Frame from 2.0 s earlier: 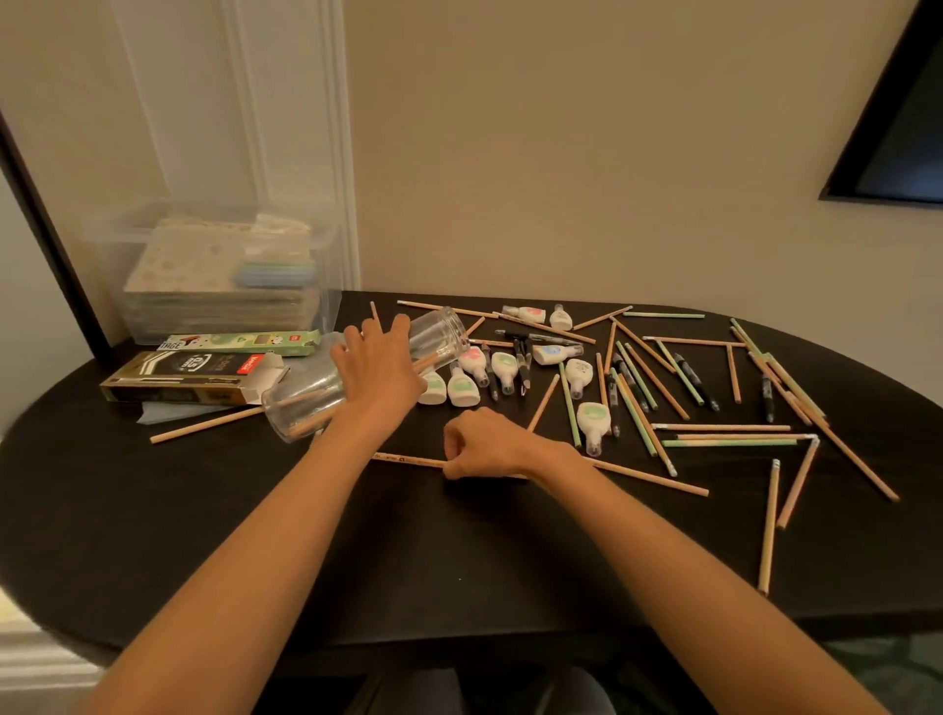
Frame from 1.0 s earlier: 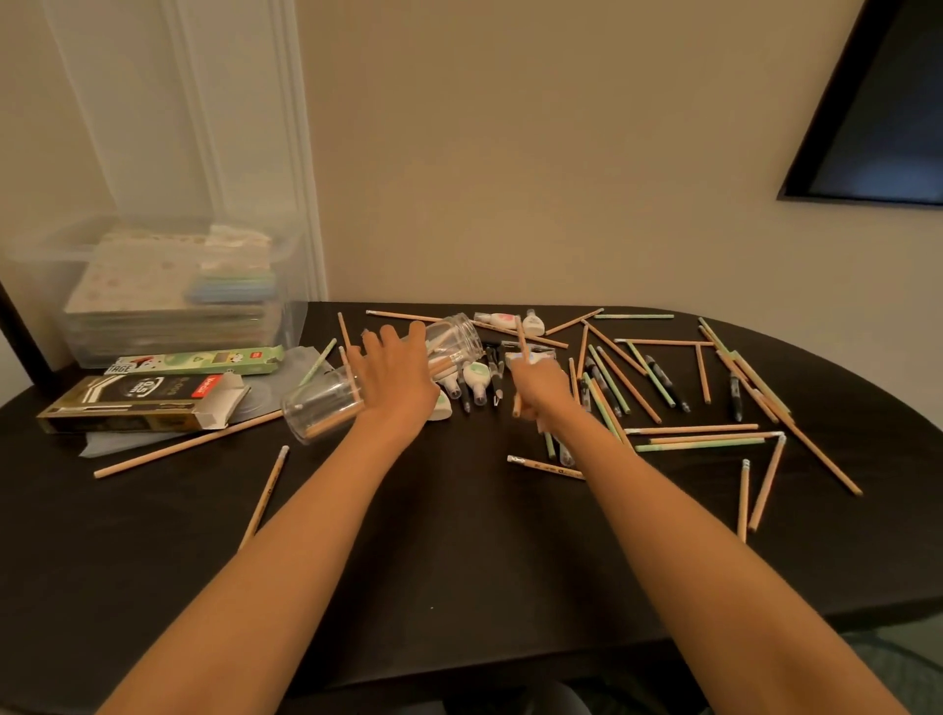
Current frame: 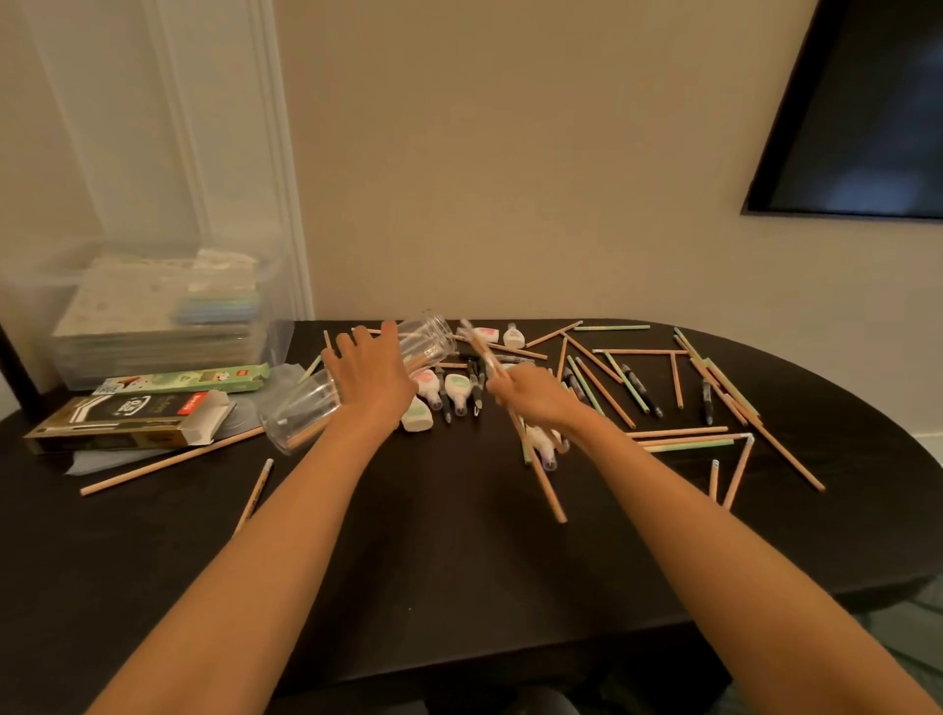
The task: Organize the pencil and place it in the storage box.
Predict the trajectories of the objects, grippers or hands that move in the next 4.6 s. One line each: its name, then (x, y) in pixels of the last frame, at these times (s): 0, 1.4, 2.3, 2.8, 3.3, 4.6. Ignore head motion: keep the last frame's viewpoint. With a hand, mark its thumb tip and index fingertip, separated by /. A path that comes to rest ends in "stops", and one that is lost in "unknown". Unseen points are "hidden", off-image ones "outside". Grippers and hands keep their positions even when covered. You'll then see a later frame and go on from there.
clear plastic pencil jar: (358, 383) (353, 386) (431, 394) (433, 382) (430, 371) (405, 375)
bunch of wooden pencils: (513, 413) (458, 328) hidden hidden hidden hidden
bunch of wooden pencils: (574, 419) (574, 419) (592, 431) (580, 372) (558, 381) (554, 329)
left hand: (412, 379)/(386, 326) (409, 381)/(387, 332) (479, 396)/(459, 344) (480, 383)/(462, 334) (478, 373)/(461, 327) (452, 382)/(444, 332)
right hand: (487, 376)/(496, 400) (434, 326)/(434, 321) (578, 427)/(595, 413) (555, 378)/(548, 384) (553, 400)/(540, 402) (533, 337)/(524, 332)

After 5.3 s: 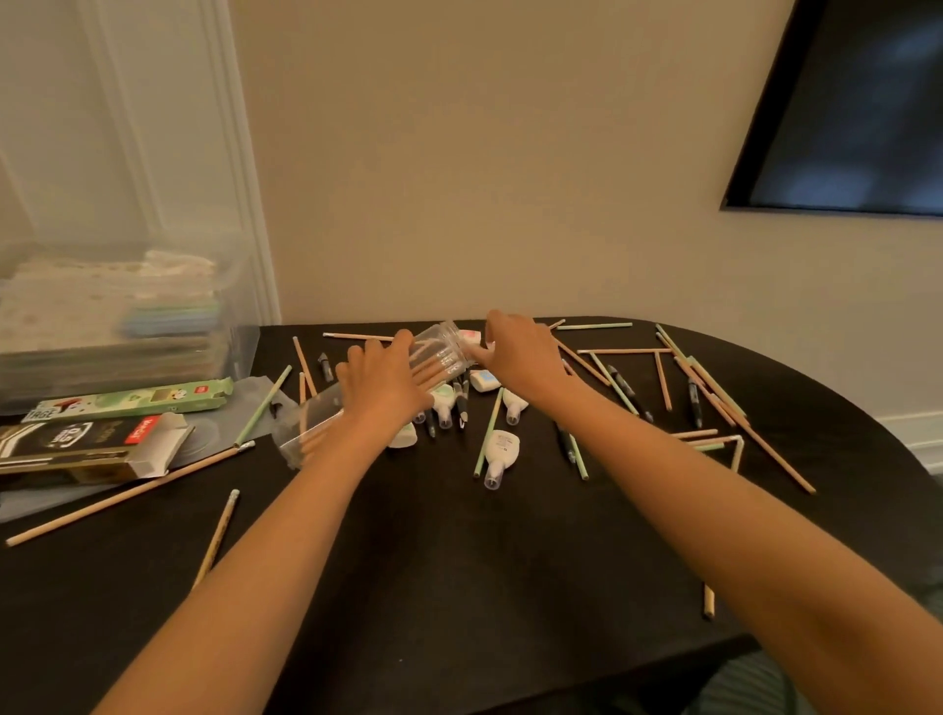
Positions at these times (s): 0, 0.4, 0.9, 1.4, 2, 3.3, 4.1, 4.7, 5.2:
clear plastic pencil jar: (374, 395) (477, 401) (505, 398) (516, 400) (542, 428) (391, 394) (400, 397) (394, 397) (391, 393)
bunch of wooden pencils: (690, 433) (667, 441) (684, 428) (764, 420) (768, 511) (619, 347) (589, 352) (558, 355) (544, 356)
left hand: (427, 393)/(409, 344) (528, 414)/(521, 354) (551, 409)/(543, 356) (566, 410)/(555, 355) (595, 441)/(583, 381) (443, 384)/(425, 332) (450, 394)/(432, 341) (443, 392)/(425, 341) (439, 389)/(420, 339)
right hand: (461, 340)/(488, 332) (654, 435)/(634, 420) (631, 434)/(626, 426) (698, 413)/(696, 416) (686, 510)/(668, 499) (578, 358)/(572, 351) (548, 355)/(560, 327) (518, 362)/(504, 357) (514, 382)/(487, 348)

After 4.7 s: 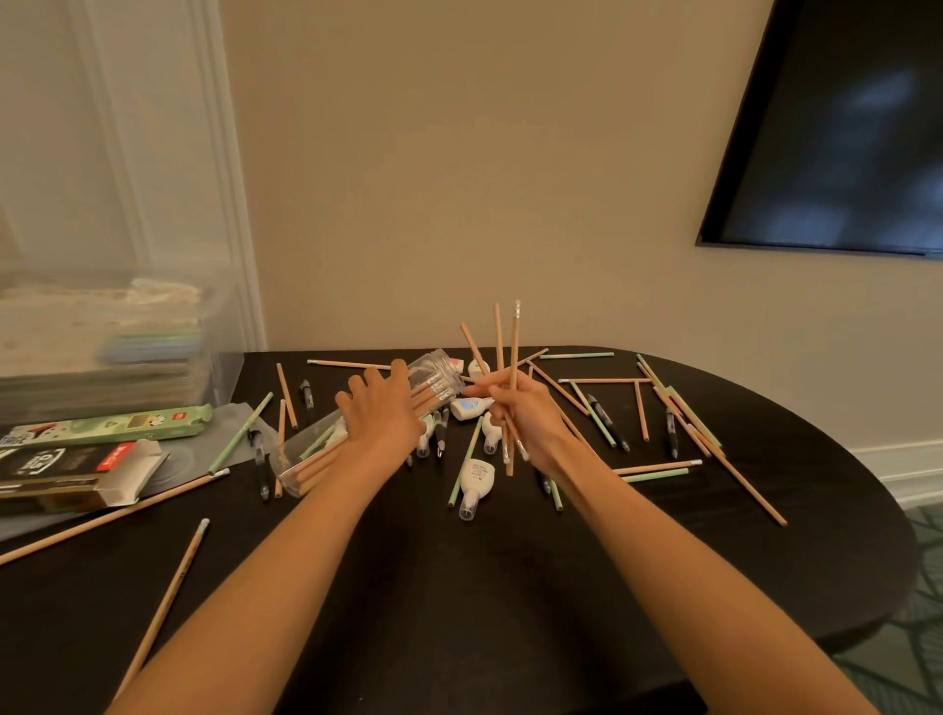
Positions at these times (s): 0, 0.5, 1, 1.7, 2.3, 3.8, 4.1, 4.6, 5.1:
clear plastic pencil jar: (368, 425) (365, 421) (358, 418) (351, 406) (332, 411) (341, 431) (343, 427) (396, 400) (438, 383)
bunch of wooden pencils: (508, 388) (496, 392) (499, 388) (485, 368) (516, 346) (439, 366) (401, 393) hidden hidden
bunch of wooden pencils: (572, 427) (572, 427) (572, 427) (572, 427) (572, 427) (572, 427) (572, 427) (571, 426) (564, 392)
left hand: (417, 420)/(401, 369) (413, 417)/(395, 367) (409, 412)/(390, 361) (400, 404)/(393, 357) (386, 410)/(373, 358) (399, 433)/(384, 376) (400, 429)/(380, 376) (450, 399)/(425, 351) (484, 383)/(463, 340)
right hand: (491, 390)/(477, 386) (486, 410)/(460, 377) (470, 389)/(460, 363) (462, 379)/(448, 371) (515, 333)/(510, 338) (434, 356)/(425, 365) (429, 361)/(416, 375) (553, 392)/(551, 397) (547, 397)/(558, 403)

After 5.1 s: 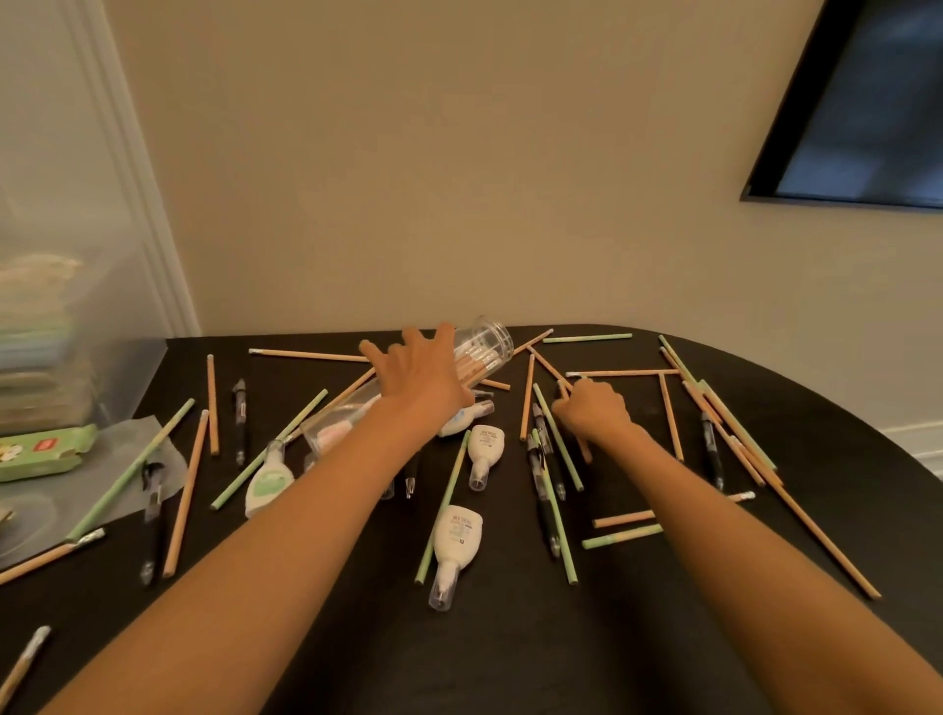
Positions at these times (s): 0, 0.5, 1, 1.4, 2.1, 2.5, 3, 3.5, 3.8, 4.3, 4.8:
clear plastic pencil jar: (410, 389) (394, 354) (418, 346) (409, 348) (361, 463) (364, 497) (379, 495) (377, 497) (375, 487) (329, 463) (11, 554)
bunch of wooden pencils: (575, 395) (535, 373) (563, 364) (567, 330) (560, 346) (498, 359) (508, 357) (584, 350) (480, 327) (360, 417) hidden
left hand: (471, 389)/(444, 330) (451, 360)/(427, 311) (469, 352)/(449, 304) (468, 355)/(442, 305) (420, 484)/(409, 420) (442, 496)/(421, 412) (453, 493)/(425, 417) (448, 483)/(415, 411) (444, 462)/(412, 404) (398, 437)/(358, 382) (112, 489)/(41, 435)
right hand: (553, 399)/(566, 405) (510, 370)/(524, 374) (547, 374)/(560, 363) (548, 314)/(553, 330) (544, 321)/(542, 313) (465, 336)/(437, 352) (460, 336)/(419, 365) (453, 365)/(404, 374) (434, 357)/(402, 347) (431, 336)/(398, 340) (98, 591)/(130, 620)

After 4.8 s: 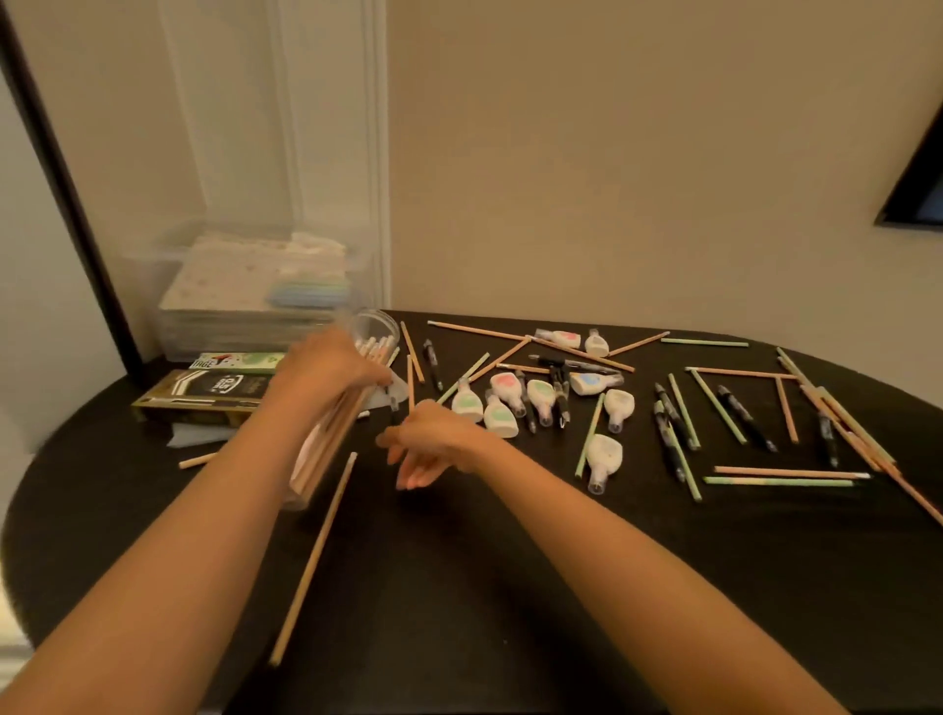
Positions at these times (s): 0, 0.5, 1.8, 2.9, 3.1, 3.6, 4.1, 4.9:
clear plastic pencil jar: (336, 410) (309, 421) (412, 383) (446, 395) (434, 389) (406, 373) (380, 365) (367, 367)
bunch of wooden pencils: (314, 557) (396, 501) (524, 337) (519, 322) (483, 338) hidden hidden hidden
pair of wooden pencils: (498, 361) (498, 361) (498, 361) (498, 361) (498, 361) (498, 361) (488, 364) (453, 358)
left hand: (393, 380)/(350, 346) (361, 393)/(313, 362) (451, 391)/(437, 346) (506, 382)/(470, 345) (492, 375)/(460, 336) (454, 348)/(415, 319) (424, 329)/(380, 310) (401, 332)/(363, 306)
right hand: (383, 439)/(395, 463) (390, 430)/(393, 449) (517, 309)/(515, 308) (528, 288)/(523, 292) (512, 303)/(504, 306) (504, 290)/(478, 295) (484, 367)/(480, 363) (414, 343)/(422, 345)

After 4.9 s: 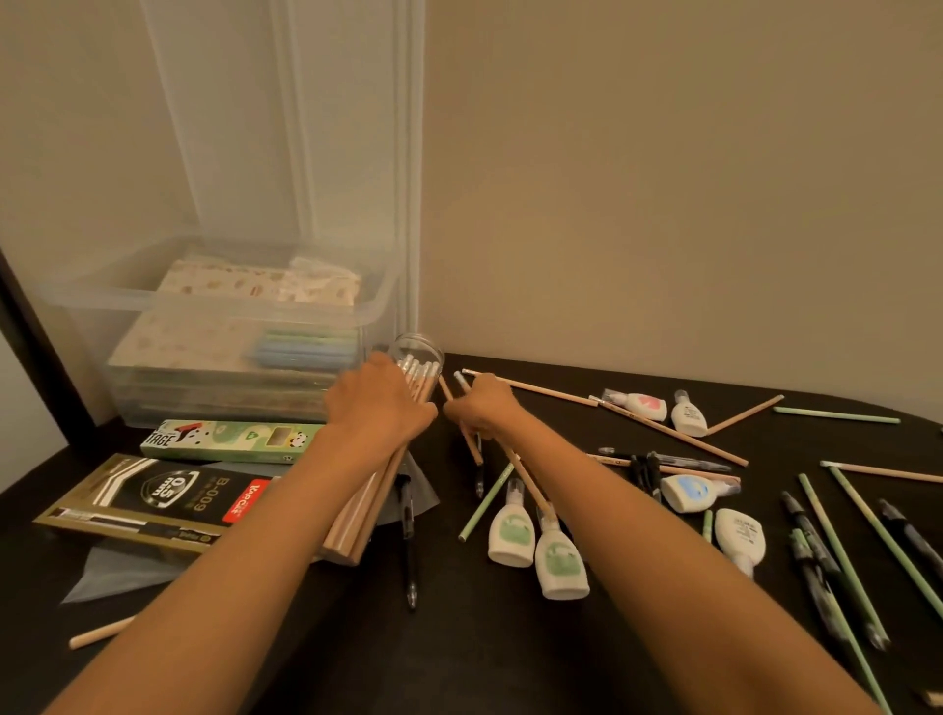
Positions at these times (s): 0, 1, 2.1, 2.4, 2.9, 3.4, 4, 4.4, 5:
clear plastic pencil jar: (379, 450) (507, 510) (444, 431) (436, 412) (440, 410) (504, 429) (512, 443) (517, 468) (521, 524)
pair of wooden pencils: (498, 439) (665, 432) hidden hidden hidden hidden hidden hidden hidden
bunch of wooden pencils: (656, 469) (656, 469) (624, 461) (577, 384) (560, 388) (669, 424) (685, 408) (695, 419) (743, 452)
left hand: (429, 402)/(379, 362) (587, 503)/(544, 436) (504, 396)/(453, 364) (492, 370)/(443, 346) (495, 372)/(448, 346) (561, 394)/(511, 360) (573, 412)/(521, 370) (589, 434)/(530, 384) (602, 507)/(547, 433)
right hand: (445, 407)/(456, 410) (631, 407)/(617, 395) (599, 450)/(607, 450) (539, 368)/(537, 369) (531, 384)/(531, 371) (664, 422)/(660, 407) (664, 406)/(676, 406) (671, 379)/(656, 372) (711, 439)/(680, 445)

